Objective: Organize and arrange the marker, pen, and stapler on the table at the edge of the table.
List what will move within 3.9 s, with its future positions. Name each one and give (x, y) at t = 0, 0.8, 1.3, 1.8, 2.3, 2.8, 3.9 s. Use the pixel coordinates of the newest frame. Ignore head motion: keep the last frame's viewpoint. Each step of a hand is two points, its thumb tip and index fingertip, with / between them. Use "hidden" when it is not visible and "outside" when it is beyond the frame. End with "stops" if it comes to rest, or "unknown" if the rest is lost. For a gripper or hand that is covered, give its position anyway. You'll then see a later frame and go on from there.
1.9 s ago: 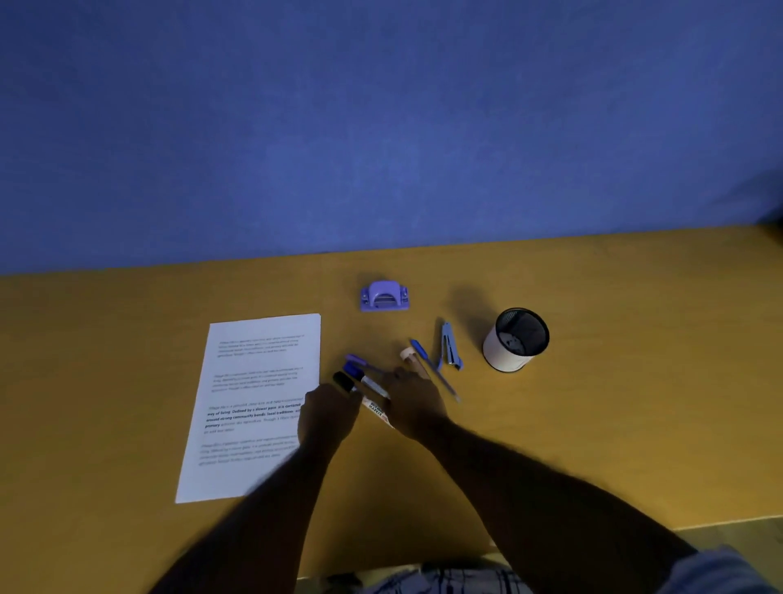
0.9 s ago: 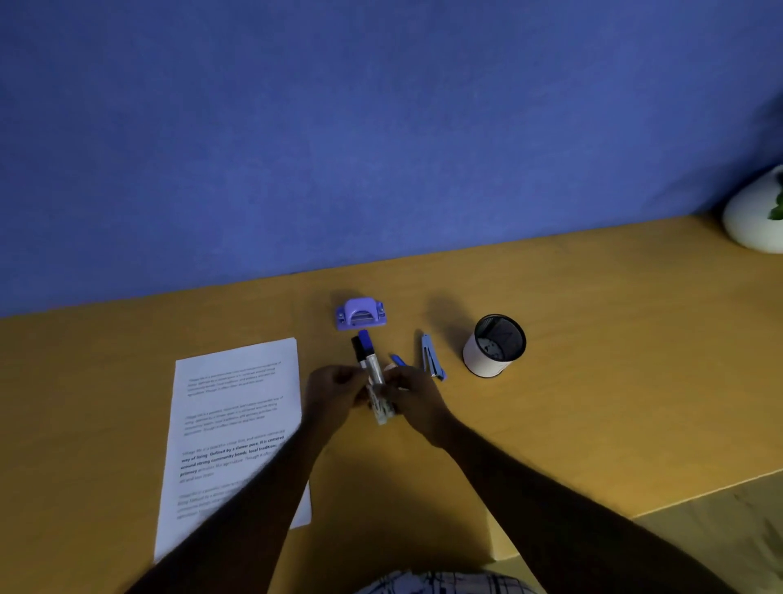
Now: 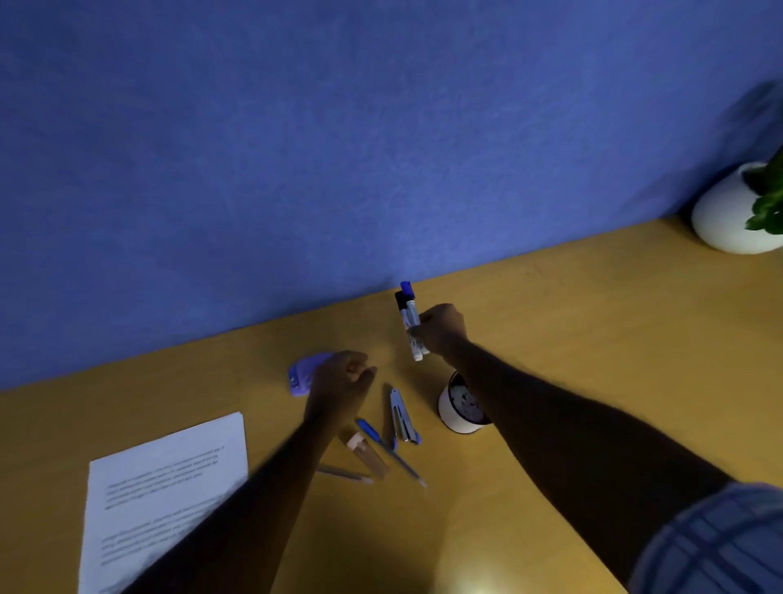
white marker with blue cap: (415, 316) (432, 310) (425, 318) stops
small clear tube with pale cap: (366, 454) (366, 454) (366, 454) (366, 454) (366, 454) (366, 454) (354, 437)
left hand: (373, 370)/(365, 362) (402, 358)/(389, 337) (429, 348)/(425, 332) (433, 350)/(428, 335) (394, 355)/(378, 325) (318, 432)/(312, 414) (329, 459)/(331, 471)
right hand: (407, 330)/(418, 332) (433, 329)/(438, 327) (432, 322)/(432, 324) (433, 318)/(434, 322) (441, 324)/(443, 316) (377, 381)/(373, 375) (349, 451)/(362, 446)

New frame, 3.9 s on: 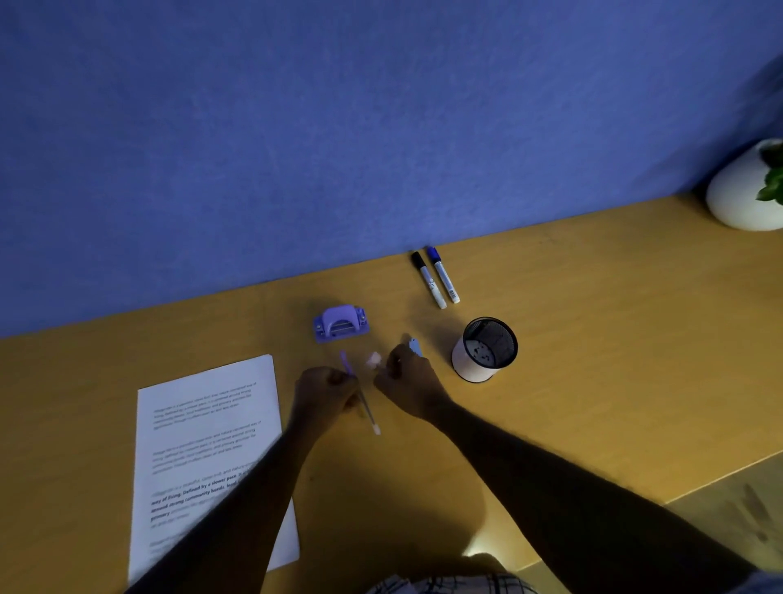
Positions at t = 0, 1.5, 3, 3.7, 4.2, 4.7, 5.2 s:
thin pen with purple cap: (361, 394) (432, 275) (430, 278) (430, 271) stops
small clear tube with pale cap: (377, 364) (447, 258) (456, 258) stops
blue and silver stapler: (415, 348) (415, 348) (415, 348) (415, 348) (414, 350) (432, 260) (462, 271)
left hand: (355, 381)/(356, 391) (420, 284)/(420, 300) (425, 279)/(423, 286) (386, 337)/(384, 353) (386, 358)/(382, 354) (403, 326)/(402, 321) (425, 297)/(417, 286)
right hand: (373, 375)/(384, 372) (440, 263)/(457, 267) (448, 254)/(467, 255) (398, 332)/(407, 317) (411, 376)/(419, 350) (425, 280)/(440, 265) (461, 283)/(471, 274)

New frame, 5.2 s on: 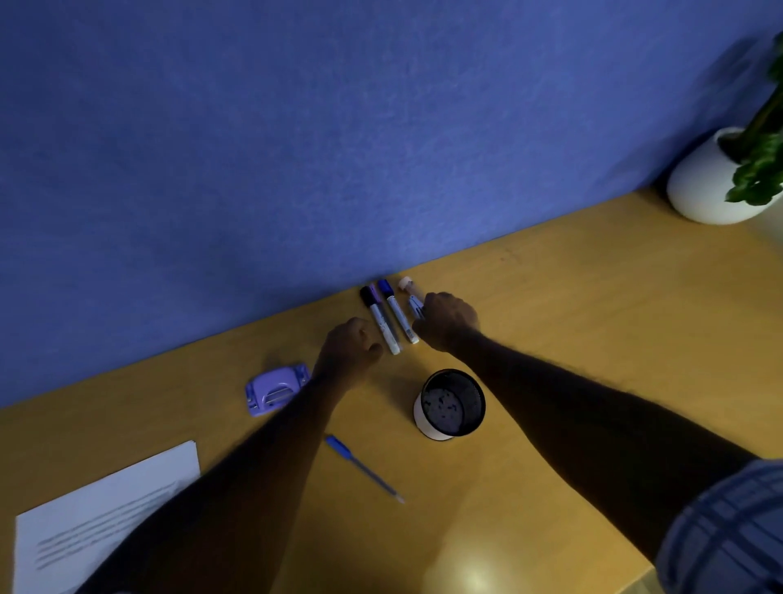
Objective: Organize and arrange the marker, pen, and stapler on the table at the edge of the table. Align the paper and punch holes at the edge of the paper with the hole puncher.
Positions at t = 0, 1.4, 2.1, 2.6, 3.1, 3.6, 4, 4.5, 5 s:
blue ballpoint pen: (365, 469) (365, 469) (357, 457) (356, 349) (372, 316) (367, 319) stops
left hand: (377, 345)/(367, 331) (330, 424)/(317, 395) (316, 493)/(296, 453) (317, 467)/(296, 437) (323, 358)/(303, 333) (322, 355)/(303, 331) (300, 376)/(280, 348) (266, 470)/(235, 426) outside/(161, 567)
right hand: (418, 320)/(429, 308) (356, 427)/(362, 403) (363, 462)/(370, 457) (358, 350)/(369, 345) (376, 311)/(382, 315) (372, 307)/(384, 313) (363, 331)/(376, 317) (323, 437)/(336, 378) (297, 586)/(312, 488)

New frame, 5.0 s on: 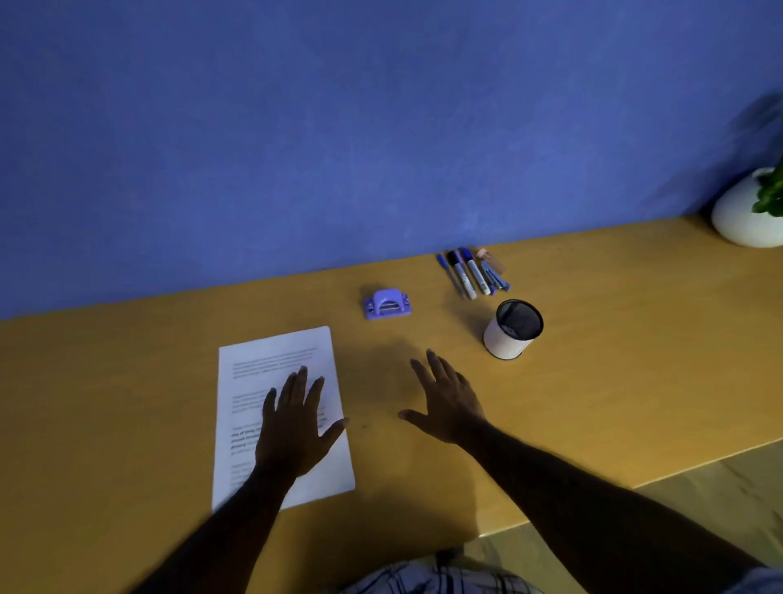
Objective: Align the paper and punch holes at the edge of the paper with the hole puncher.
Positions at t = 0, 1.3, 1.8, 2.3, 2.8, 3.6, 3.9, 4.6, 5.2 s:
stack of printed paper: (281, 412) (289, 414) (287, 416) (291, 416) (292, 411) (327, 399) (354, 420) (389, 386) (391, 373)
left hand: (346, 412)/(318, 380) (244, 455)/(228, 425) (243, 454)/(228, 425) (242, 454)/(228, 425) (219, 440)/(191, 418) (272, 437)/(274, 414) (282, 438)/(288, 418) (328, 387)/(333, 373) (338, 362)/(338, 354)
right hand: (400, 412)/(415, 356) (307, 398)/(322, 387) (306, 390)/(314, 395) (314, 398)/(323, 394) (329, 404)/(329, 390) (385, 389)/(385, 374) (427, 371)/(417, 381) (455, 354)/(451, 356) (458, 339)/(459, 333)

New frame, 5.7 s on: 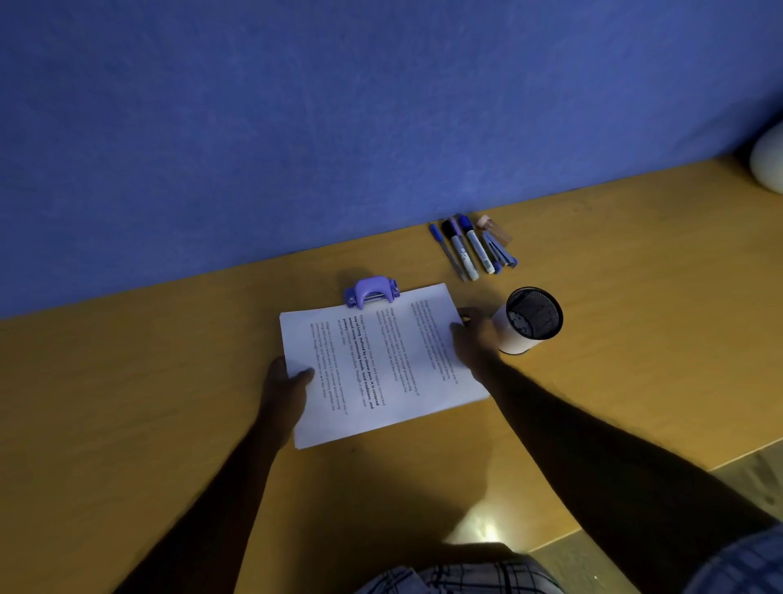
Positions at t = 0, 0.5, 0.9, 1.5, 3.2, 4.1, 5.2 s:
right hand: (457, 323)/(457, 311) (457, 318)/(455, 307) (455, 319)/(464, 301) (370, 284)/(374, 276) (360, 261)/(377, 260) (433, 353)/(436, 344) (379, 294)/(377, 277)

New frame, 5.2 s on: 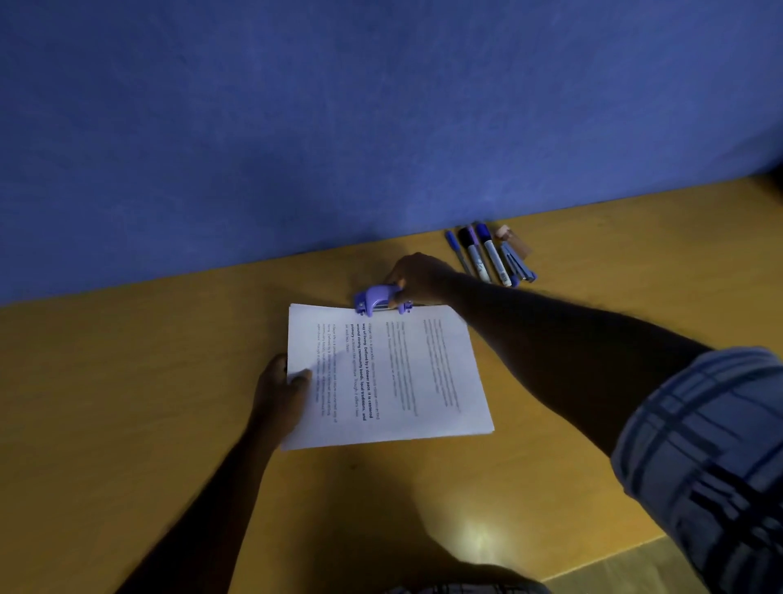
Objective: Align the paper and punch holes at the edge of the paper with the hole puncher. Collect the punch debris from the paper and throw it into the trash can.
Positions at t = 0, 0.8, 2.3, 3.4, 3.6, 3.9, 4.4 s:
stack of printed paper: (383, 372) (374, 400) (411, 412) (414, 429) (420, 413) (415, 404) (393, 376)
left hand: (306, 371)/(305, 361) (302, 397)/(300, 388) (360, 429)/(354, 404) (367, 419)/(360, 401) (371, 424)/(357, 400) (365, 421)/(359, 400) (333, 394)/(311, 364)
right hand: (390, 302)/(389, 284) (430, 331)/(429, 335) (466, 422)/(474, 383) (475, 414)/(483, 393) (473, 412)/(485, 382) (467, 414)/(476, 388) (463, 369)/(457, 347)

